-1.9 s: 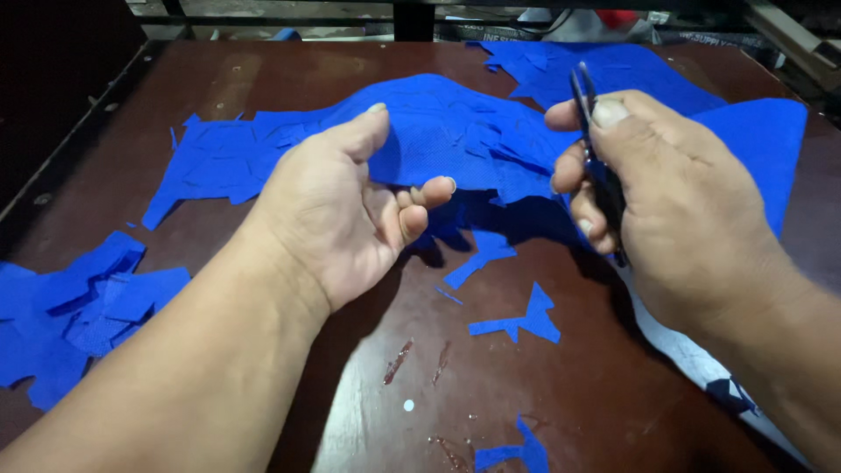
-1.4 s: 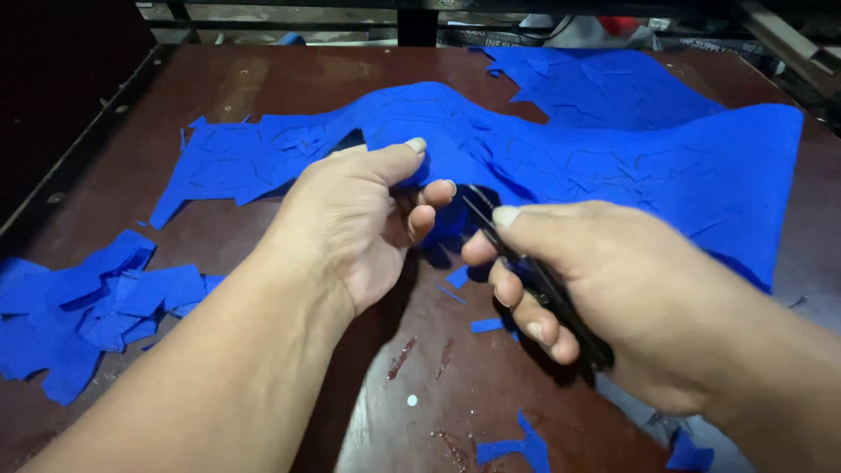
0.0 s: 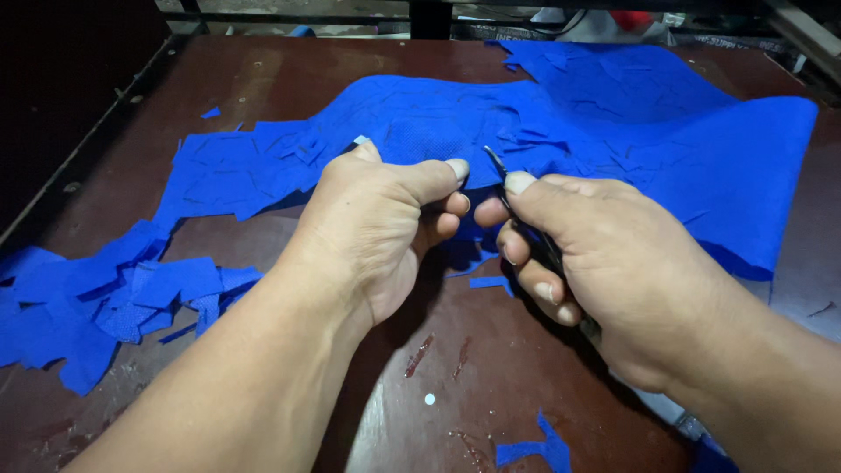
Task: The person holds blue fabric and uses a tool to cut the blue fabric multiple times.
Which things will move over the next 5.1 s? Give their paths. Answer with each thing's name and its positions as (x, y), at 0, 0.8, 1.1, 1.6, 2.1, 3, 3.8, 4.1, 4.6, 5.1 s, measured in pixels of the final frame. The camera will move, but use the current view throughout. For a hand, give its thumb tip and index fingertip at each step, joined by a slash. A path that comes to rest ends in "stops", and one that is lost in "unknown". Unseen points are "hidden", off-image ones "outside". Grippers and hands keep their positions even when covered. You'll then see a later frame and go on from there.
black thread snips: (539, 239) (532, 235) (532, 232) (529, 236) (530, 235) (581, 270) (538, 255) (531, 232) stops
large blue fabric sheet: (532, 142) (538, 141) (536, 133) (537, 137) (535, 138) (535, 143) (532, 130) (553, 122) (540, 127) (543, 127)
left hand: (466, 166)/(395, 151) (474, 173)/(409, 150) (478, 174)/(371, 157) (466, 131)/(439, 155) (467, 131)/(439, 165) (445, 132)/(435, 134) (463, 149)/(449, 150) (472, 160)/(453, 150) (475, 158)/(449, 149) (473, 155)/(448, 156)
right hand: (509, 178)/(481, 219) (503, 170)/(502, 230) (505, 166)/(497, 224) (504, 167)/(508, 252) (506, 162)/(503, 249) (553, 193)/(496, 249) (508, 183)/(472, 236) (507, 173)/(502, 233) (506, 172)/(505, 236) (501, 171)/(505, 229)

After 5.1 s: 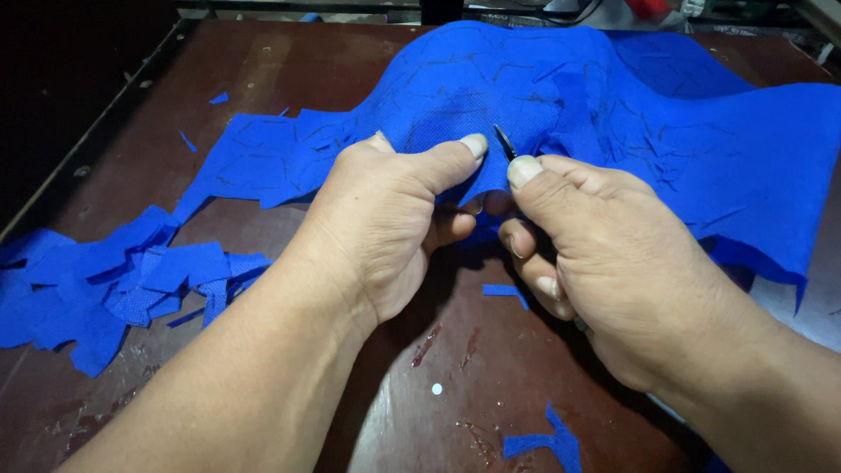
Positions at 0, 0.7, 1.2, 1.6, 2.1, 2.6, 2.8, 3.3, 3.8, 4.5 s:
black thread snips: (539, 226) (538, 230) (534, 229) (537, 226) (536, 212) (536, 215) (563, 242) (581, 143) (597, 180) (577, 172)
large blue fabric sheet: (559, 112) (559, 117) (556, 120) (558, 120) (566, 112) (570, 110) (565, 118) (527, 149) (547, 161) (524, 211)
left hand: (485, 141)/(459, 141) (484, 142)/(443, 138) (489, 142)/(453, 144) (484, 139)/(451, 139) (500, 145)/(452, 150) (505, 147)/(454, 151) (497, 148)/(451, 147) (475, 140)/(438, 141) (460, 140)/(429, 117) (439, 119)/(427, 134)
right hand: (514, 158)/(517, 217) (512, 162)/(519, 233) (510, 161)/(514, 229) (514, 159)/(514, 243) (518, 143)/(521, 196) (512, 146)/(511, 188) (535, 161)/(516, 225) (559, 92)/(536, 135) (583, 112)/(560, 161) (531, 141)/(515, 198)

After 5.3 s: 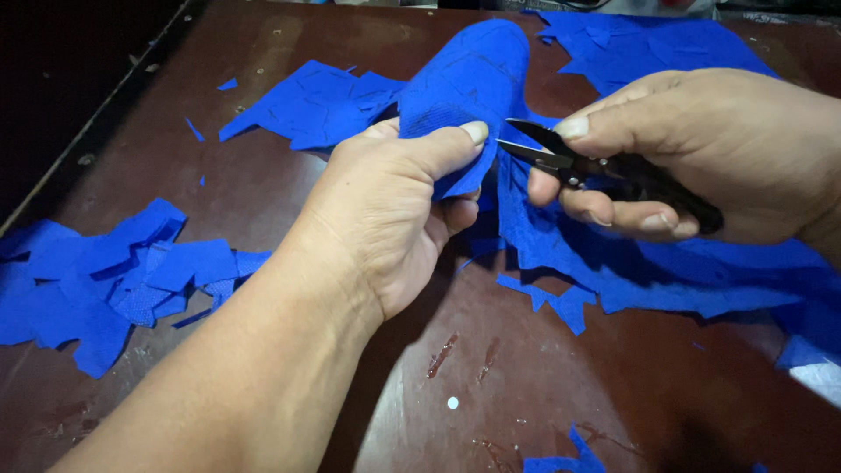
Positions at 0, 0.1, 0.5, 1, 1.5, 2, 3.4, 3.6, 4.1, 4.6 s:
black thread snips: (607, 175) (610, 174) (603, 169) (606, 163) (600, 161) (599, 166) (597, 166) (592, 165) (580, 166) (577, 169)
large blue fabric sheet: (545, 221) (549, 225) (550, 223) (546, 223) (555, 222) (557, 227) (562, 225) (561, 227) (563, 234) (563, 235)
left hand: (485, 129)/(455, 119) (485, 128)/(456, 116) (494, 131)/(463, 111) (491, 134)/(455, 118) (516, 151)/(480, 130) (516, 151)/(490, 130) (500, 129)/(499, 130) (503, 137)/(496, 131) (505, 141)/(492, 133) (504, 139)/(484, 142)
right hand: (561, 135)/(539, 202) (561, 139)/(541, 208) (551, 132)/(529, 192) (550, 130)/(530, 194) (545, 126)/(533, 191) (547, 129)/(541, 189) (544, 131)/(537, 184) (537, 126)/(554, 182) (524, 130)/(551, 177) (519, 128)/(560, 185)

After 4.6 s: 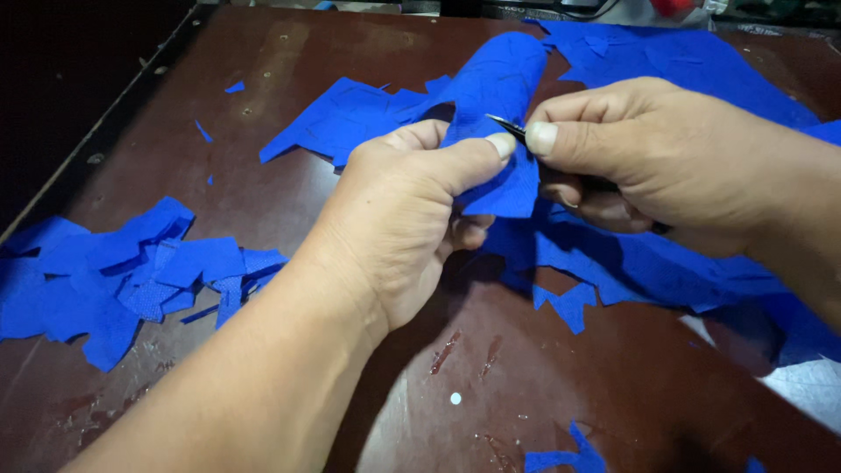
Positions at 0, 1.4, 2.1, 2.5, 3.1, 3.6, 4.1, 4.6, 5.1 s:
black thread snips: (578, 171) (577, 133) (568, 149) (612, 162) (602, 156) (609, 162) (597, 172) stops
large blue fabric sheet: (565, 234) (589, 208) (606, 237) (578, 233) stops
small blue fabric piece: hidden (509, 186) (529, 208) (532, 126) (528, 132) (515, 93) (518, 105) (524, 108) (530, 112)
left hand: (508, 141)/(489, 143) (513, 142)/(489, 167) (519, 164)/(520, 142) (529, 147)/(498, 151) (513, 154)/(526, 132) (510, 94)/(498, 106) (513, 106)/(489, 115) (516, 111)/(497, 121) (523, 118)/(504, 129)
right hand: (523, 131)/(562, 187) (534, 112)/(581, 166) (545, 149)/(534, 155) (570, 113)/(574, 126) (606, 81)/(579, 110) (594, 108)/(553, 127) (576, 116)/(551, 153) (571, 122)/(554, 155) (571, 122)/(557, 158)

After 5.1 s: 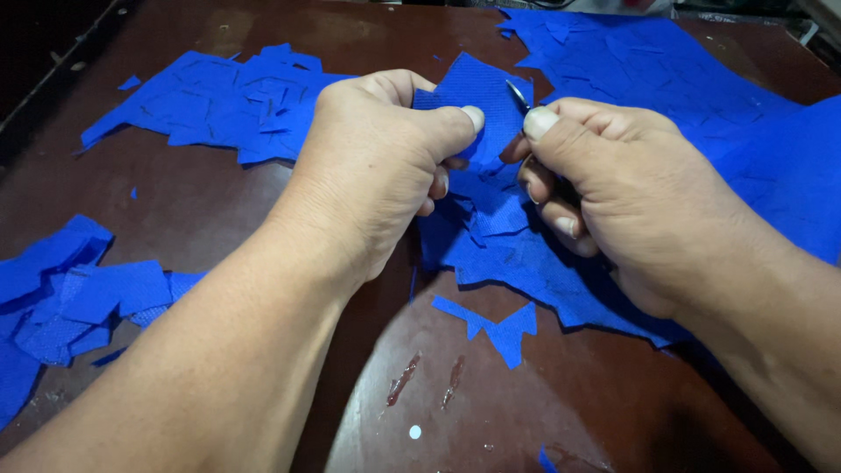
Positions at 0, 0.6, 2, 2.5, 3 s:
black thread snips: (557, 175) (560, 177) (590, 160) (563, 176) (555, 170)
small blue fabric piece: (482, 108) (486, 113) (494, 111) (454, 81) (453, 66)
left hand: (475, 114)/(455, 127) (485, 124)/(468, 130) (470, 102)/(459, 111) (447, 97)/(427, 91) (454, 81)/(420, 96)
right hand: (527, 118)/(514, 157) (528, 115)/(532, 156) (532, 128)/(548, 133) (544, 110)/(497, 141) (539, 103)/(505, 130)

